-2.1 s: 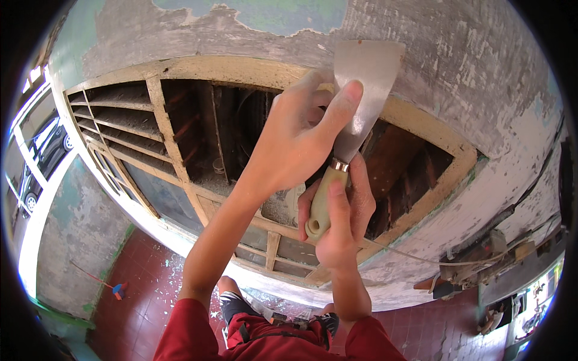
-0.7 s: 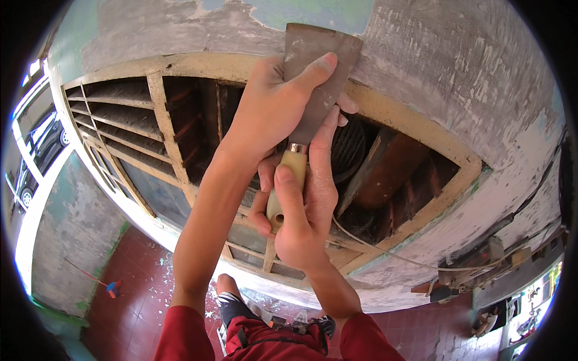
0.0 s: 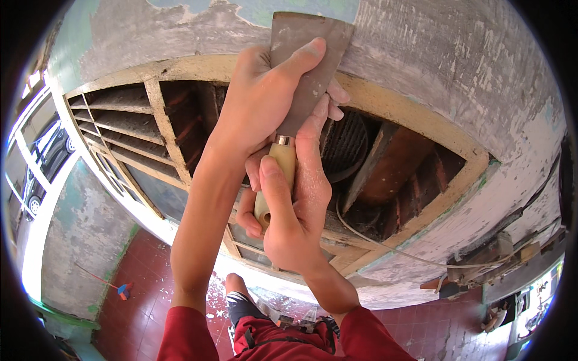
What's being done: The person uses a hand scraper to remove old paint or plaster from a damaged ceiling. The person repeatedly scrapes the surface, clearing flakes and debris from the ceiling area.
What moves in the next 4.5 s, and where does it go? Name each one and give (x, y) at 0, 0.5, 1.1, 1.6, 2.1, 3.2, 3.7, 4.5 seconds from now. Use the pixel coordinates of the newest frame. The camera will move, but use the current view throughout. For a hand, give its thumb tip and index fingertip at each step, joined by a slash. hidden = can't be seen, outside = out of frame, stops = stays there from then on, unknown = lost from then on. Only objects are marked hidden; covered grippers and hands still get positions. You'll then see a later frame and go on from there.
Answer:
metal scraper with pale yellow handle: (294, 114) (300, 113) (301, 108) (302, 114) (303, 115) (306, 88) (310, 93) (315, 69)
right hand: (270, 164)/(305, 99) (277, 158)/(321, 99) (277, 157)/(309, 94) (282, 158)/(306, 97) (284, 156)/(310, 97) (293, 131)/(315, 70) (296, 132)/(314, 70) (297, 105)/(306, 56)

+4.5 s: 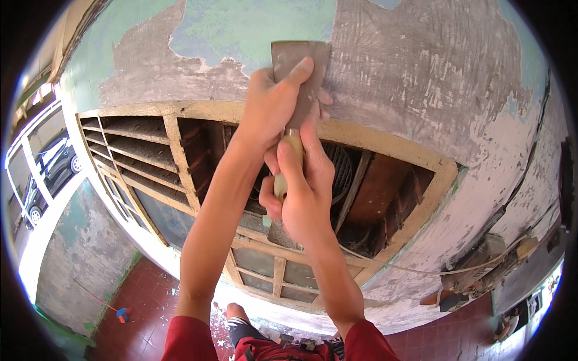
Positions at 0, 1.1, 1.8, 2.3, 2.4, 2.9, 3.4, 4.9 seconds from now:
metal scraper with pale yellow handle: (295, 114) (294, 109) (294, 117) (295, 96) (294, 93) (293, 103) (294, 86) (292, 62)
left hand: (311, 58)/(317, 78) (316, 49)/(318, 68) (311, 60)/(315, 90) (311, 47)/(315, 76) (309, 43)/(314, 73) (308, 50)/(312, 75) (309, 38)/(314, 63) (310, 16)/(316, 44)
right hand: (282, 141)/(289, 104) (284, 133)/(293, 92) (281, 161)/(303, 122) (281, 153)/(306, 118) (279, 149)/(305, 114) (283, 158)/(305, 120) (284, 137)/(304, 106) (288, 97)/(306, 65)

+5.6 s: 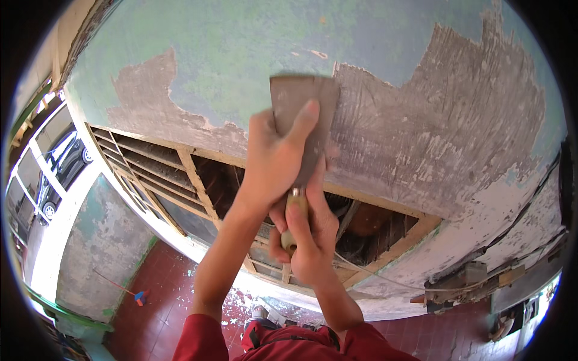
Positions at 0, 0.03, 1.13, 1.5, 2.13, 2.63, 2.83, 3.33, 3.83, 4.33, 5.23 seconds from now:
metal scraper with pale yellow handle: (299, 162) (300, 154) (304, 145) (330, 178) (305, 284) (296, 256) (286, 235) (283, 213) (282, 207) stops
left hand: (313, 98)/(322, 125) (314, 94)/(323, 121) (323, 81)/(327, 107) (266, 215)/(285, 212) (240, 318)/(232, 311) (281, 248)/(277, 253) (291, 229)/(302, 226) (290, 195)/(311, 178) (295, 187)/(305, 174) (295, 188)/(305, 175) (294, 185)/(308, 170)
right hand: (295, 204)/(313, 154) (295, 199)/(313, 148) (299, 188)/(317, 137) (322, 219)/(348, 176) (314, 302)/(314, 286) (294, 283)/(281, 268) (285, 264)/(274, 249) (274, 243)/(267, 228) (274, 240)/(281, 209) (269, 244)/(288, 208) (270, 239)/(289, 207)

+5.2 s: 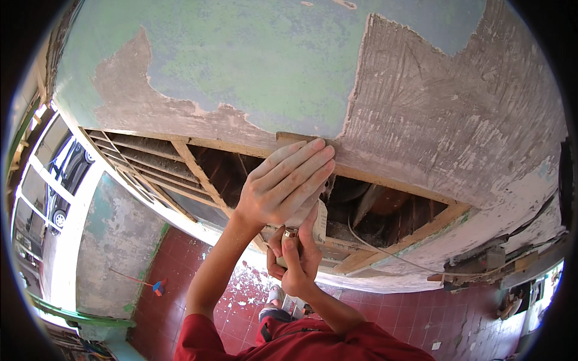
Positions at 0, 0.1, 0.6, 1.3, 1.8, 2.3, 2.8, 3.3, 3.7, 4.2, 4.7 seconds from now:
right hand: (286, 240)/(305, 200) (284, 240)/(302, 200) (287, 242)/(307, 202) (296, 245)/(314, 202) (291, 252)/(313, 208) (286, 253)/(308, 207) (285, 251)/(306, 209) (284, 248)/(302, 205) (288, 251)/(307, 206) (294, 255)/(310, 209) (298, 257)/(311, 206)

